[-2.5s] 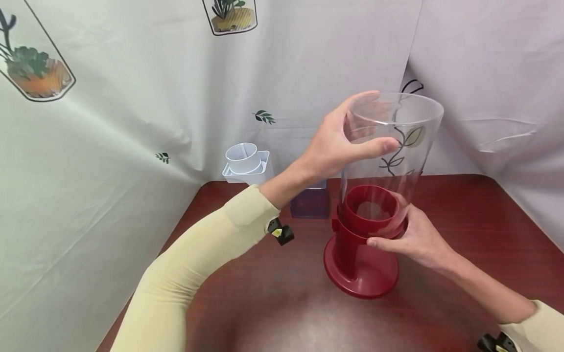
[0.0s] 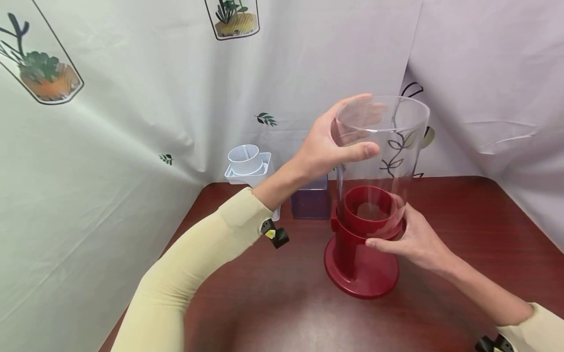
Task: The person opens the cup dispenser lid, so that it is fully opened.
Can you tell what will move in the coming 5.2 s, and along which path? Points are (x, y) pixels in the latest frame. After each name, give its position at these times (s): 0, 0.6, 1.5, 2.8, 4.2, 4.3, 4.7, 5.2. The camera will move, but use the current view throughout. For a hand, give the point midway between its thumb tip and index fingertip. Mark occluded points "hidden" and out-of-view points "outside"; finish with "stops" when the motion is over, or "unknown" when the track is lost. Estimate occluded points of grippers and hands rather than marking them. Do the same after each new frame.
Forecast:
clear plastic cylinder: (377, 167) (377, 167) (376, 168) (377, 166) (373, 153) (373, 152) (370, 147) (366, 144)
left hand: (373, 119) (373, 121) (371, 124) (375, 115) (359, 90) (358, 88) (356, 81) (353, 78)

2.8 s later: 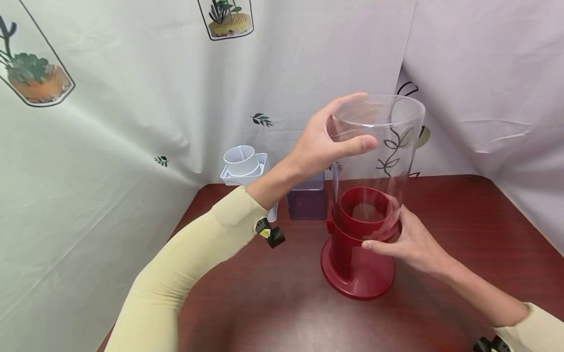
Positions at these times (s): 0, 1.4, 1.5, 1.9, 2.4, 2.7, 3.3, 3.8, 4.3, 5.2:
clear plastic cylinder: (372, 166) (368, 153) (368, 152) (365, 148) (361, 144) (357, 143) (359, 138) (360, 135) (356, 141) (359, 176)
red cup dispenser base: (360, 243) (361, 244) (362, 244) (363, 245) (366, 245) (371, 245) (388, 244) (399, 243) (408, 241) (419, 231)
left hand: (370, 116) (353, 90) (352, 88) (350, 81) (347, 78) (346, 79) (348, 75) (344, 73) (345, 91) (359, 138)
right hand: (366, 221) (366, 221) (367, 220) (368, 220) (373, 220) (379, 219) (399, 220) (411, 220) (424, 219) (438, 209)

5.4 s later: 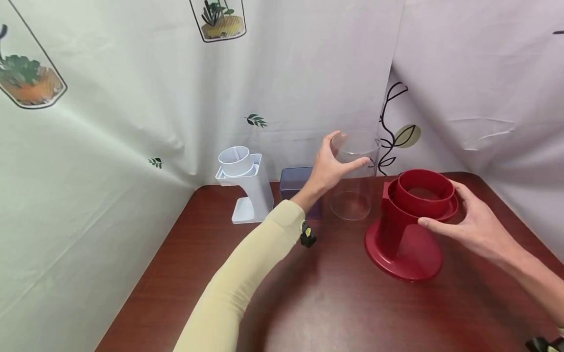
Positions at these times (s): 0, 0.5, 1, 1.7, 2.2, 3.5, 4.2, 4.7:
red cup dispenser base: (412, 225) (413, 218) (413, 210) (412, 200) (412, 193) (409, 183) stops
left hand: (351, 143) (350, 148) (347, 150) (342, 151) (341, 153) (340, 154) (339, 154) (326, 153)
right hand: (430, 202) (431, 196) (432, 188) (434, 178) (434, 170) (431, 158) (428, 154) (434, 147)

